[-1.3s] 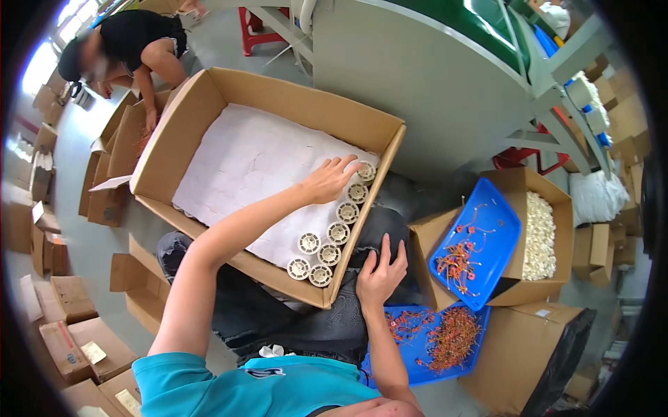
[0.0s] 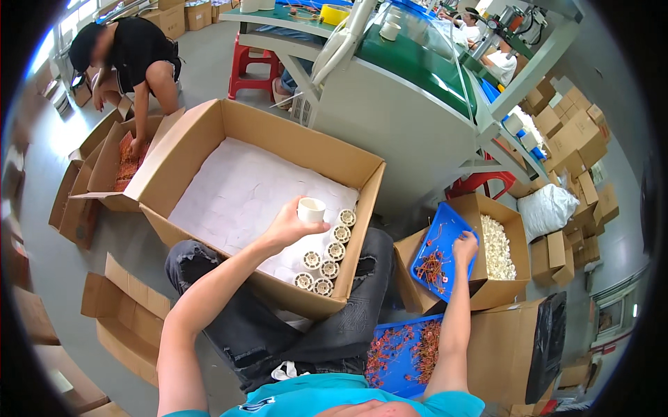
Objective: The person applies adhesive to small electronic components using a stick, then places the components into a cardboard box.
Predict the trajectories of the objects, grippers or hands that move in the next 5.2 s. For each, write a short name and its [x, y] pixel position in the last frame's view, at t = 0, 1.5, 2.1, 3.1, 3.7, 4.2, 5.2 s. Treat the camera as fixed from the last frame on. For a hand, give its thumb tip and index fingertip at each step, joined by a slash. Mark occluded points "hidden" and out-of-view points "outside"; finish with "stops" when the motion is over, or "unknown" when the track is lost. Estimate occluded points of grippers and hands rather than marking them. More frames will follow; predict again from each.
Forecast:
white plastic lamp socket: [311, 211] [301, 216] [278, 213] [280, 224] [282, 232] [280, 232] [294, 231]
orange wire with red terminal: [462, 232] [316, 193] [327, 213] [299, 225] hidden hidden hidden
left hand: [328, 226]/[317, 212] [315, 237]/[307, 215] [297, 218]/[282, 197] [298, 228]/[283, 205] [292, 235]/[290, 214] [293, 236]/[285, 212] [302, 232]/[302, 214]
right hand: [458, 238]/[460, 232] [320, 195]/[319, 186] [352, 210]/[359, 199] [320, 230]/[321, 218] [281, 237]/[279, 225] [280, 237]/[276, 227] [296, 233]/[291, 226]

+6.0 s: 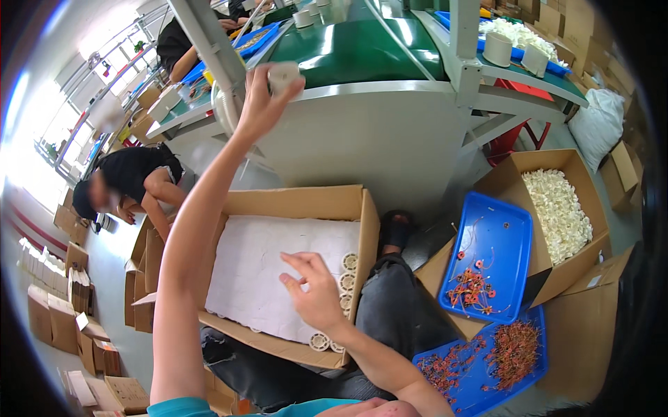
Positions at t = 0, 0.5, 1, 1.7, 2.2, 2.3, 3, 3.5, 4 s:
white plastic lamp socket: [283, 79] [279, 47] [275, 43] stops
white plastic lamp socket: [351, 262] [351, 262] [353, 253] [357, 242] [367, 217] [368, 217] [342, 224] [213, 278] [246, 309]
orange wire with red terminal: hidden hidden hidden [485, 255] [525, 256] [519, 249] [365, 241] [261, 252] [266, 278]
left hand: [300, 86]/[277, 71] [291, 50]/[266, 43] [327, 260]/[325, 233] [364, 271]/[362, 245] [372, 239]/[364, 213] [371, 234]/[363, 211] [349, 235]/[340, 210] [218, 283]/[220, 262] [262, 316]/[238, 287]
right hand: [283, 277]/[283, 255] [276, 286]/[274, 265] [341, 264]/[341, 246] [489, 257]/[493, 250] [527, 256]/[530, 248] [523, 256]/[529, 244] [379, 248]/[375, 236] [273, 260]/[268, 248] [280, 282]/[273, 271]

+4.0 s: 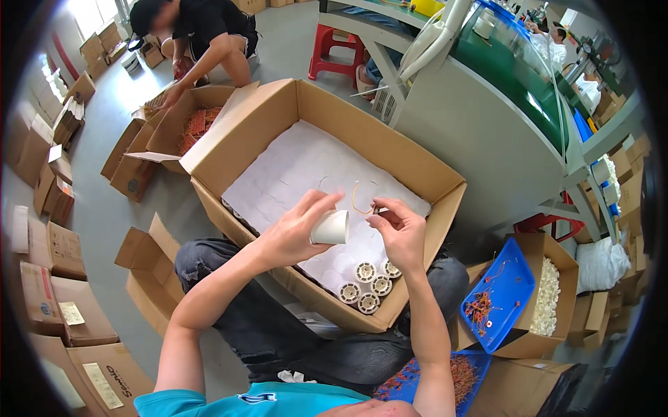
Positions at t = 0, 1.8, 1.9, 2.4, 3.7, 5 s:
white plastic lamp socket: [330, 227] [331, 211] [330, 211] [344, 225] [346, 234] [357, 220]
orange wire with red terminal: [358, 205] [346, 226] [346, 226] [349, 221] hidden hidden
left hand: [334, 243]/[341, 199] [334, 220]/[334, 187] [334, 220]/[334, 187] [345, 232]/[350, 201] [342, 242]/[356, 215] [352, 228]/[367, 203]
right hand: [371, 217]/[371, 203] [362, 234]/[362, 218] [360, 234]/[361, 219] [354, 227]/[358, 214] [346, 233]/[342, 224] [354, 219]/[352, 210]

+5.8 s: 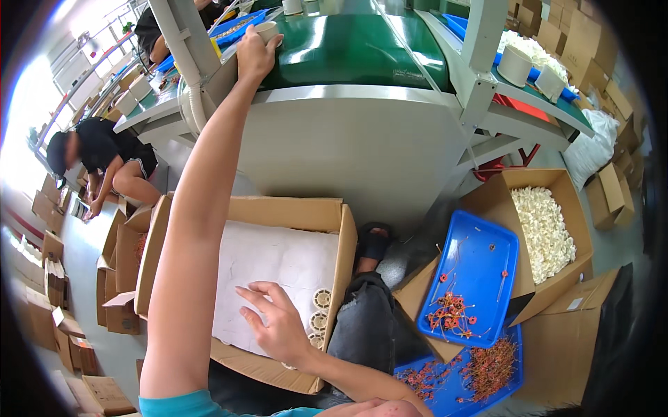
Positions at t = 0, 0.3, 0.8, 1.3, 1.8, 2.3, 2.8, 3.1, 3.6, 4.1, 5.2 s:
white plastic lamp socket: [324, 298] [324, 298] [324, 298] [324, 298] [324, 298] [324, 298] [309, 285] [258, 286] [229, 309] [191, 330] [182, 337]
orange wire with red terminal: hidden hidden hidden hidden hidden hidden [471, 297] [501, 286] [381, 283] [239, 291] [219, 298]
left hand: [284, 35]/[256, 28] [292, 69]/[273, 42] outside unknown
right hand: [243, 310]/[238, 289] [244, 304]/[238, 284] [263, 295]/[258, 280] [284, 270]/[282, 255] [296, 291]/[290, 271] [472, 294]/[482, 282] [473, 303]/[479, 290] [500, 298]/[507, 283] [410, 291]/[410, 278] [246, 289]/[244, 274] [231, 297]/[228, 289]

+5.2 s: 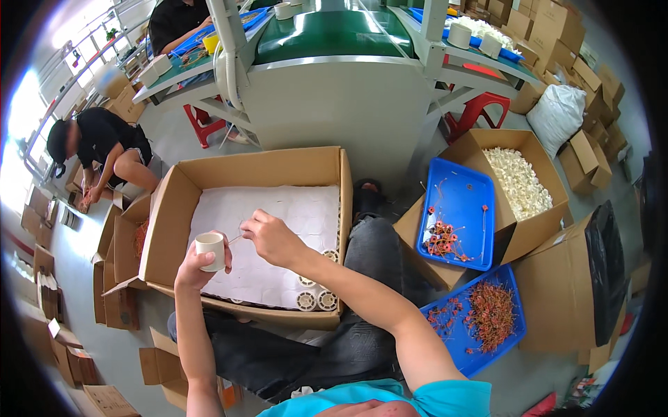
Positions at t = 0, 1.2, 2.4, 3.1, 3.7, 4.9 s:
white plastic lamp socket: [210, 251] [226, 237] [244, 240] stops
left hand: [213, 256]/[224, 243] [247, 234]/[226, 219] [256, 244]/[241, 222] [263, 244]/[249, 225] [256, 246]/[243, 224] [255, 243]/[243, 223]

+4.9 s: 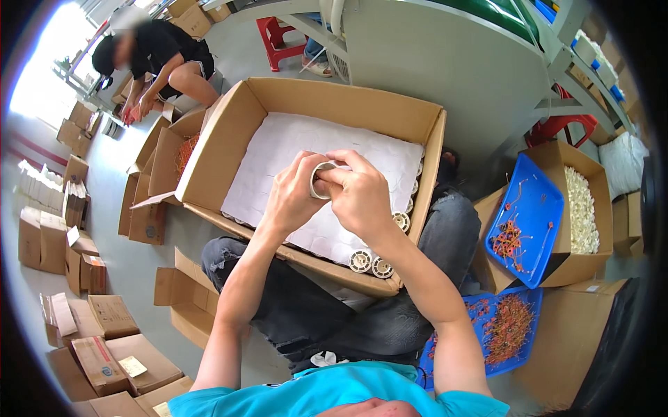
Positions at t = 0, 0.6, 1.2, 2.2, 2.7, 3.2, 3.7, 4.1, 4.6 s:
white plastic lamp socket: [325, 180] [318, 186] [344, 95] hidden hidden hidden outside stops
white plastic lamp socket: [400, 222] [400, 222] [400, 222] [400, 222] [400, 220] [389, 194] [327, 192] [283, 205] [286, 185]
orange wire with red terminal: hidden hidden hidden hidden [525, 254] [526, 243] [436, 179] [324, 188] [324, 184]
left hand: [330, 186]/[325, 161] [322, 188]/[317, 164] [357, 114]/[335, 74] [398, 137]/[399, 111] [403, 241]/[406, 215] [387, 210]/[377, 189] [357, 208]/[365, 183] [311, 217]/[309, 199] [312, 183]/[286, 164]
right hand: [326, 181]/[319, 173] [311, 191]/[306, 183] [363, 147]/[368, 123] [449, 145]/[457, 124] [530, 251]/[536, 245] [529, 248]/[533, 242] [457, 169]/[450, 156] [333, 185]/[327, 174] [350, 179]/[348, 170]

